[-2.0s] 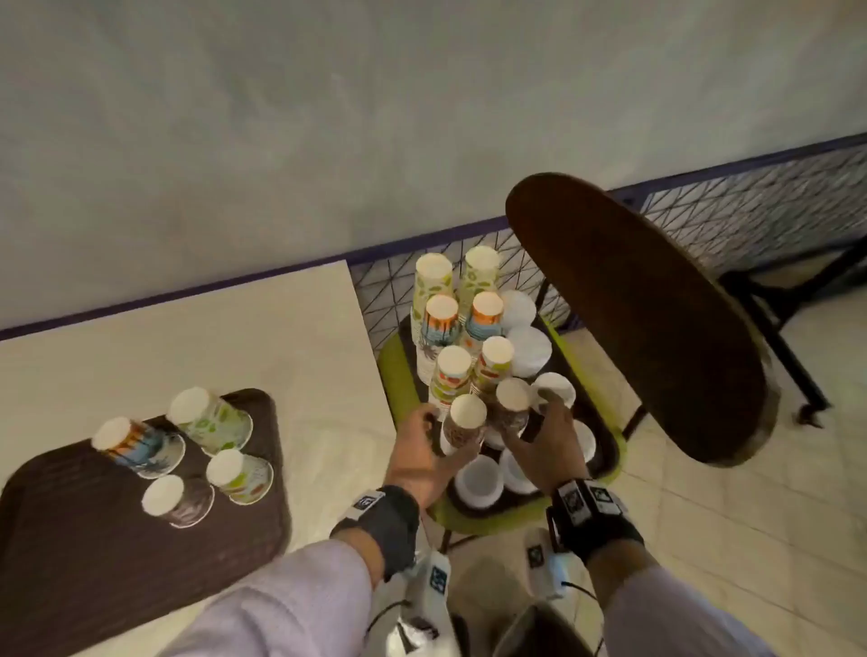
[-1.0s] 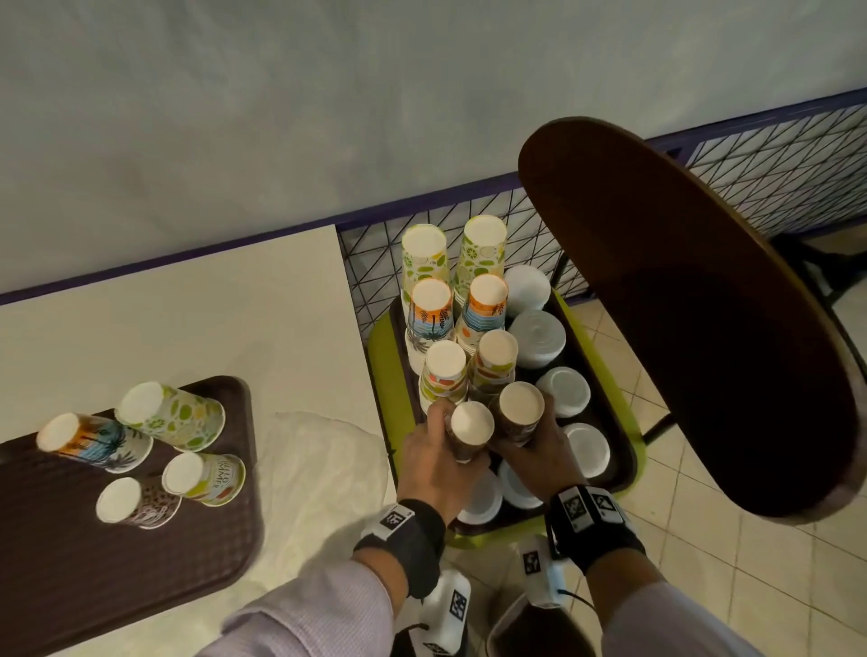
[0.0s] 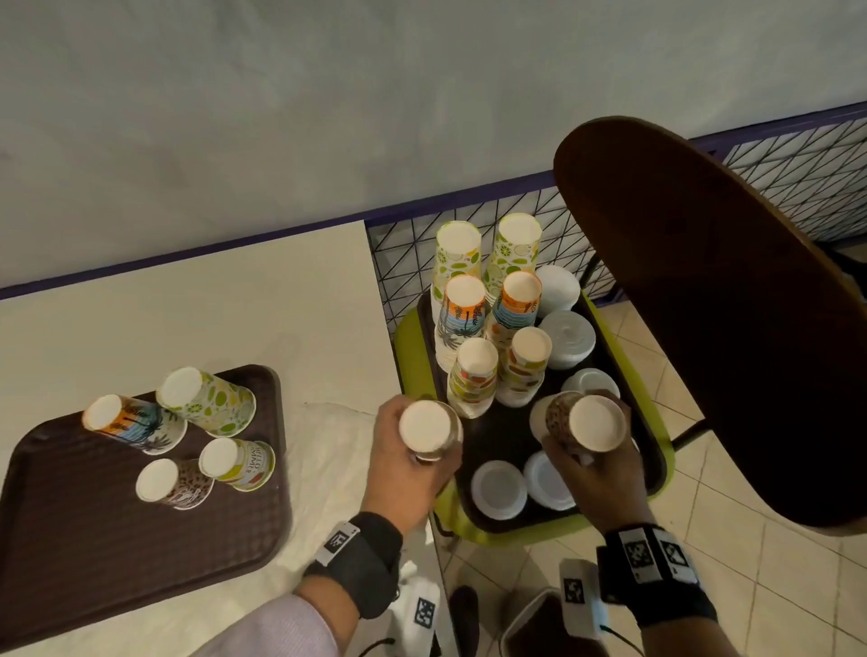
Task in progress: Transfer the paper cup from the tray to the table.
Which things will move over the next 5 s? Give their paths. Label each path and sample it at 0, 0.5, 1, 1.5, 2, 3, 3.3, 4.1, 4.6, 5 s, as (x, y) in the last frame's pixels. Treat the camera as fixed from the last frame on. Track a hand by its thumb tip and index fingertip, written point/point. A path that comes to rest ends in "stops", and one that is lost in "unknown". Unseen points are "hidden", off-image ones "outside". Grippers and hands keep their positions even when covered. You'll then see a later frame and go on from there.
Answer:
brown patterned cup stack: (429, 431) (308, 366) stops
brown patterned cup stack: (583, 421) (397, 366) (350, 360) stops
colorful fruit-print cup stack: (474, 375) (474, 375) (474, 375) (474, 375) (475, 371) (474, 383) (335, 395) (293, 426) stops
colorful fruit-print cup stack: (524, 364) (524, 364) (524, 364) (524, 364) (528, 359) (556, 379) (512, 378) (353, 418) stops
orange and blue beach cup stack: (461, 313) (461, 313) (461, 313) (461, 313) (461, 313) (461, 313) (461, 313) (461, 313) (461, 313) (458, 343)
left hand: (458, 451)/(421, 404) (336, 381)/(289, 355) (334, 433)/(313, 421) (446, 405)/(416, 373) (502, 394)/(472, 359) (490, 415)/(460, 362) (372, 412)/(321, 379) (352, 506)/(318, 499) (457, 411)/(437, 385) (473, 376)/(424, 345)
right hand: (544, 443)/(591, 396) (363, 398)/(392, 358) (336, 391)/(359, 346) (520, 428)/(510, 417) (508, 372)/(536, 350) (527, 392)/(569, 360) (478, 402)/(518, 356) (341, 451)/(374, 394) (464, 319)/(488, 266) (450, 344)/(465, 298)

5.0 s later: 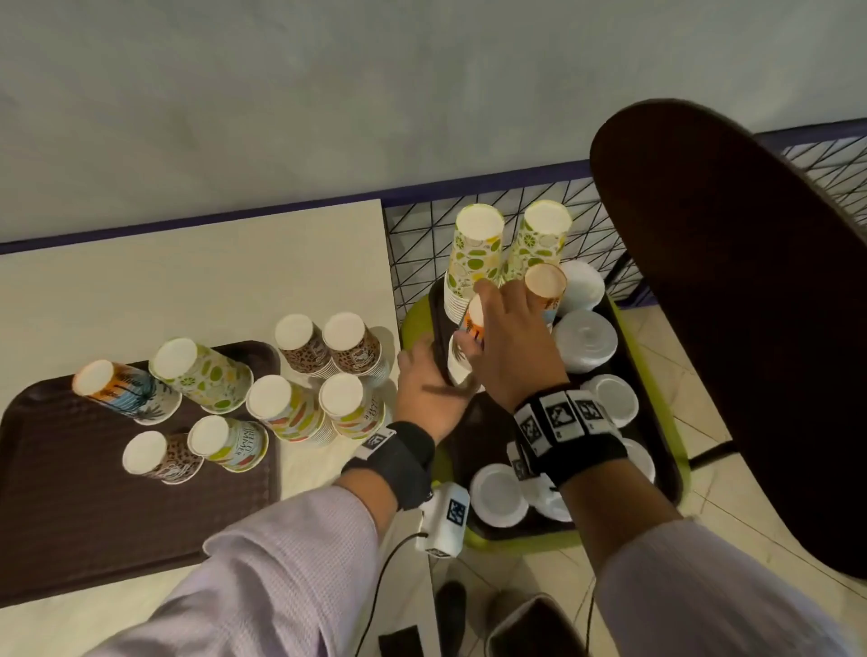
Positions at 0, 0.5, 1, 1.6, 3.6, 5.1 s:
orange and blue beach cup stack: (469, 336) (505, 371) (424, 415) (313, 492) (272, 491) (272, 491)
orange and blue beach cup stack: (543, 290) (543, 290) (533, 305) (520, 311) (359, 484) (359, 484)
green citrus-print cup stack: (539, 236) (539, 236) (539, 236) (539, 236) (539, 236) (542, 270)
left hand: (482, 372)/(432, 335) (525, 409)/(503, 347) (467, 467)/(435, 399) (360, 537)/(342, 483) (518, 331)/(480, 299) (507, 305)/(456, 283)
right hand: (460, 336)/(480, 287) (516, 388)/(533, 351) (514, 327)/(555, 292) (491, 338)/(540, 301) (538, 433)/(531, 421) (516, 310)/(548, 272)

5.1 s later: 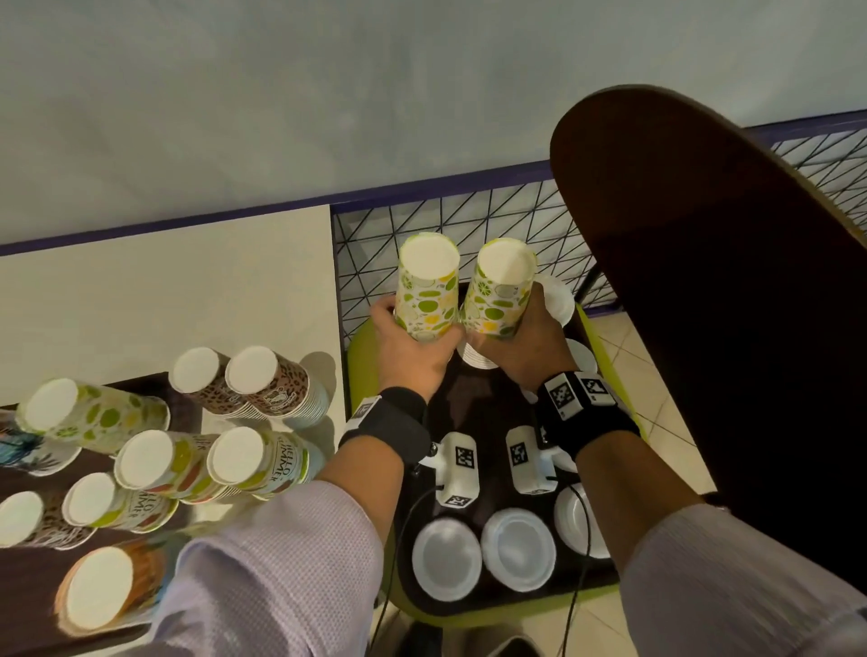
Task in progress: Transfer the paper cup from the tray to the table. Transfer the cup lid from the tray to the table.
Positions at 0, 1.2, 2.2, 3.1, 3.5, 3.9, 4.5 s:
green citrus-print cup stack: (428, 286) (383, 313) outside outside outside outside outside
green citrus-print cup stack: (497, 289) (462, 300) outside outside outside outside outside
left hand: (459, 329)/(401, 303) (435, 355)/(355, 323) outside outside outside outside (478, 617)/(448, 518)
right hand: (468, 335)/(507, 290) (429, 349)/(474, 299) outside/(387, 554) outside outside outside (502, 605)/(508, 505)

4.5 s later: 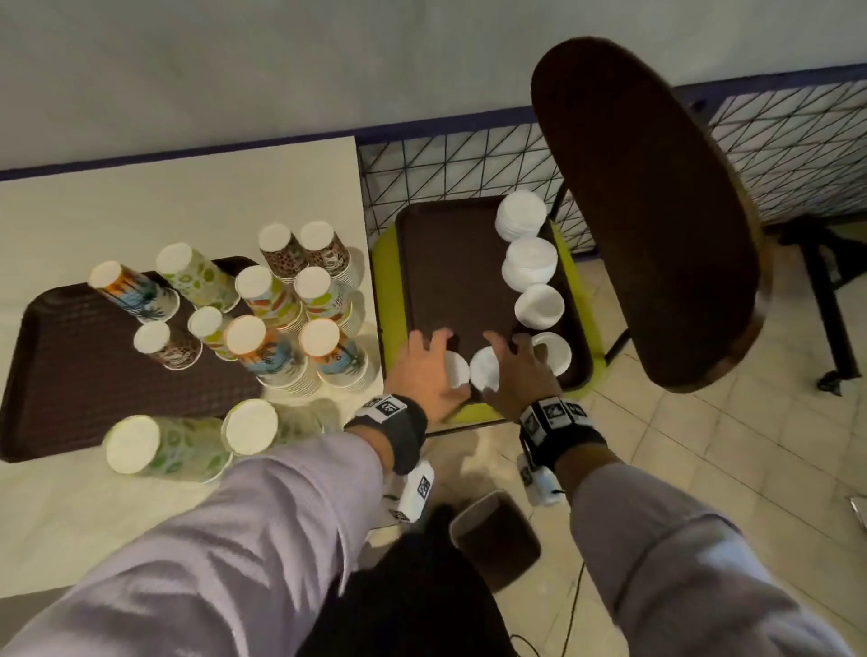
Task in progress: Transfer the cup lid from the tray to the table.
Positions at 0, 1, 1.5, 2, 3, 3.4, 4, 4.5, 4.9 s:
stack of white cup lids: (452, 370) (455, 369) (443, 348) (327, 373) outside outside outside hidden hidden
stack of white cup lids: (486, 368) (479, 366) (481, 348) (406, 338) outside outside outside hidden hidden
left hand: (466, 390)/(448, 337) (470, 388)/(441, 351) (465, 375)/(434, 330) (355, 420)/(332, 341) outside outside outside outside (290, 480)/(304, 430)
right hand: (482, 395)/(489, 336) (474, 393)/(480, 349) (472, 375)/(488, 333) (391, 381)/(403, 313) outside outside outside outside (432, 411)/(445, 388)

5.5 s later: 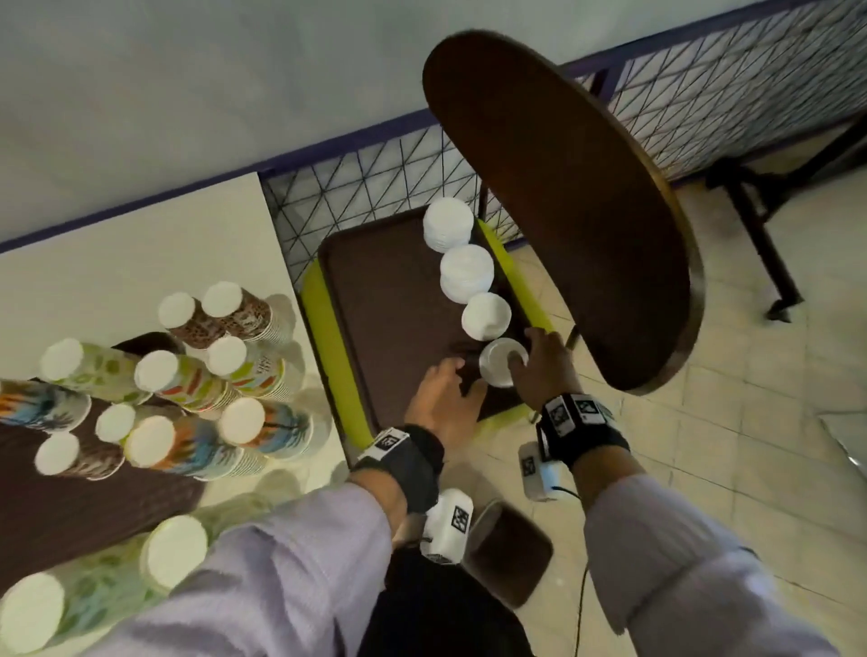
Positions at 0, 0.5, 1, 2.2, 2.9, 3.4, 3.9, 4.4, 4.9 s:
stack of white cup lids: (503, 362) (491, 366) (464, 363) (417, 365) outside outside outside outside outside
stack of white cup lids: (486, 316) (486, 316) (486, 316) (476, 340) outside outside outside outside outside
left hand: (481, 377)/(464, 360) (499, 359)/(467, 343) (466, 335)/(454, 353) (411, 342)/(403, 355) outside outside outside outside outside
right hand: (511, 353)/(527, 334) (494, 361)/(509, 355) (478, 339)/(480, 333) (466, 331)/(493, 321) outside outside outside outside outside

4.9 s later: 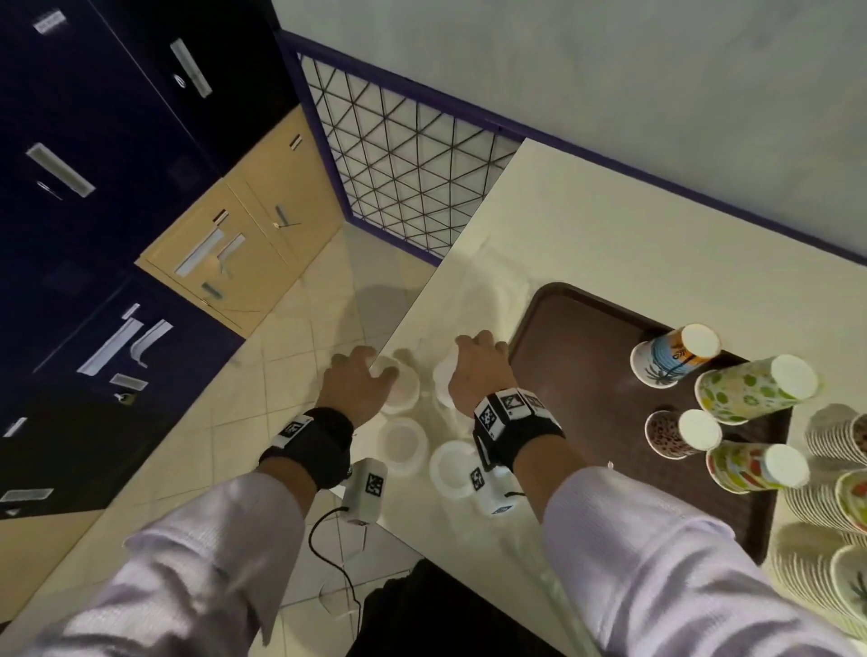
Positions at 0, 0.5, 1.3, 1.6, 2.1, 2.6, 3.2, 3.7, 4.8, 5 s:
stack of white cup lids: (397, 386) (478, 460) hidden hidden hidden hidden hidden hidden hidden hidden
stack of white cup lids: (448, 382) (539, 447) hidden hidden hidden hidden hidden hidden hidden hidden
left hand: (394, 368)/(374, 354) (632, 552)/(627, 530) outside outside outside outside outside outside outside outside
right hand: (466, 375)/(461, 350) (719, 541)/(717, 487) outside outside outside outside outside outside outside outside

